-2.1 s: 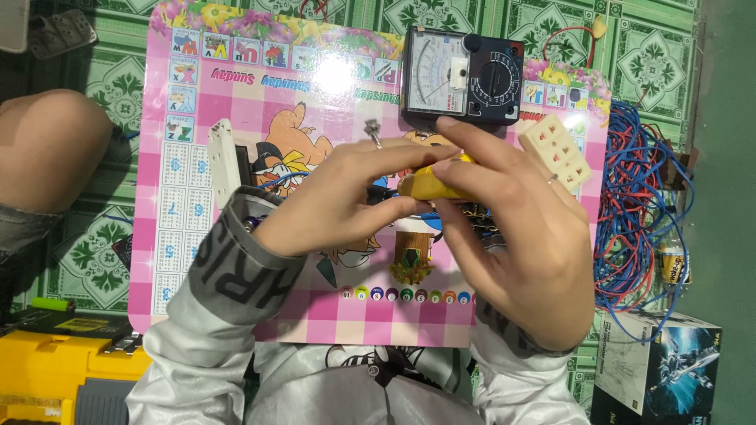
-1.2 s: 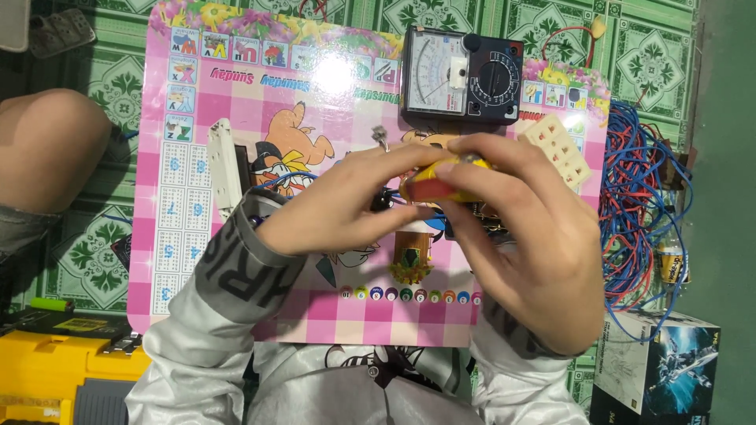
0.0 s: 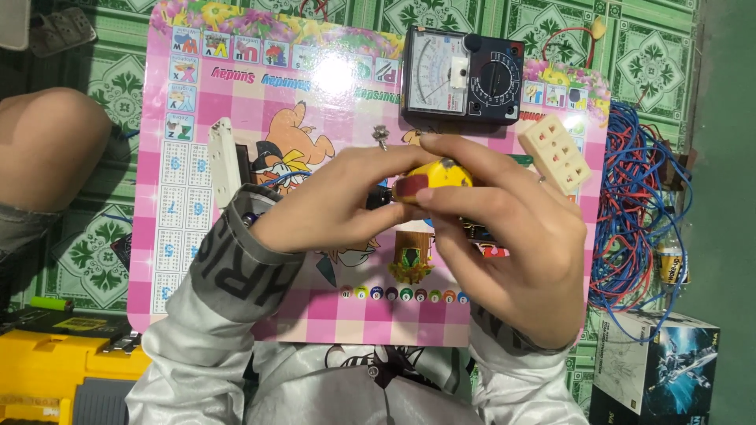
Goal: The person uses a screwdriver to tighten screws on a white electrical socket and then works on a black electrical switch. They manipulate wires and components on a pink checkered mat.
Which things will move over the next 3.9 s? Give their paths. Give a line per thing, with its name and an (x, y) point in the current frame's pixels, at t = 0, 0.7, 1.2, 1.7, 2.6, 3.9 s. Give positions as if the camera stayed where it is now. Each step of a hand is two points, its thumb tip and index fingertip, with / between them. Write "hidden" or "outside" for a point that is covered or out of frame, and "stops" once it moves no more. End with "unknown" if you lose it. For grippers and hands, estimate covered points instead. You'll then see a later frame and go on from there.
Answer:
yellow and red screwdriver: (425, 182) (426, 185) (425, 183) (403, 193) (429, 187) (430, 204)
left hand: (414, 207)/(442, 174) (422, 199)/(440, 168) (429, 199)/(438, 158) (408, 210)/(424, 178) (408, 202)/(417, 166) (424, 208)/(424, 180)
right hand: (433, 210)/(429, 195) (433, 206)/(442, 171) (433, 194)/(434, 166) (424, 206)/(401, 204) (417, 204)/(419, 145) (405, 214)/(431, 152)

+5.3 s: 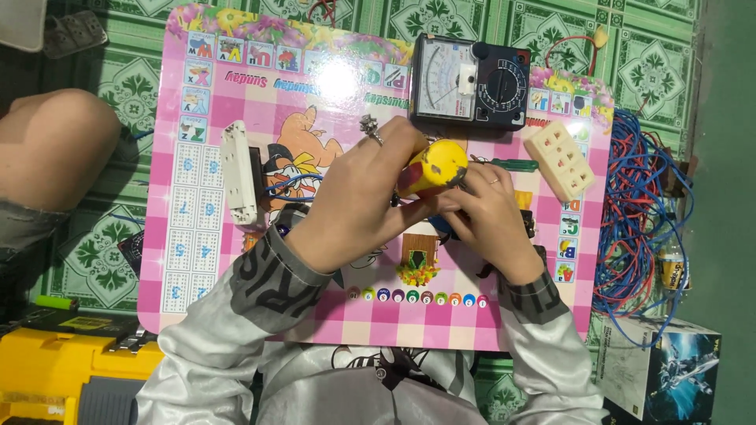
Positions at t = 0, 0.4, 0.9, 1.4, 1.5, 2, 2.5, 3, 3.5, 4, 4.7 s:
yellow and red screwdriver: (428, 170) (422, 165) (448, 210) (440, 180) (439, 183) (416, 175) (453, 188) (426, 195) (436, 202) (430, 213) (441, 203)
white socket with blue wires: (242, 172) (242, 172) (242, 172) (242, 172) (242, 172) (242, 172) (242, 172) (242, 254) (248, 239) stops
left hand: (442, 194)/(421, 155) (448, 194)/(422, 146) (412, 215)/(453, 175) (417, 211)/(446, 156) (410, 209)/(443, 157) (408, 218)/(425, 181) (425, 216)/(450, 170) (436, 221)/(425, 173) (442, 223)/(437, 176) (441, 231)/(434, 184) (417, 220)/(442, 180)
right hand: (442, 202)/(443, 196) (456, 191)/(456, 191) (445, 194)/(450, 180) (446, 191)/(454, 170) (447, 190)/(453, 170) (439, 188)/(444, 182) (437, 199)/(447, 179) (450, 191)/(446, 179) (391, 238)/(393, 205) (392, 226)/(415, 173) (399, 221)/(409, 173)

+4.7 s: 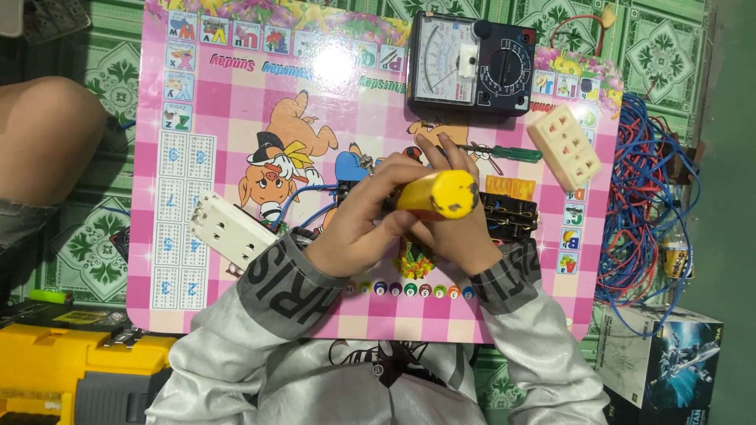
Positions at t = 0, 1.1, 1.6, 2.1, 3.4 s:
yellow and red screwdriver: (435, 195) (410, 211) (419, 196) (405, 214) (418, 212)
left hand: (409, 212)/(436, 170) (424, 242)/(409, 170) (419, 227)/(421, 165) (374, 232)/(425, 191) (390, 225)/(424, 162)

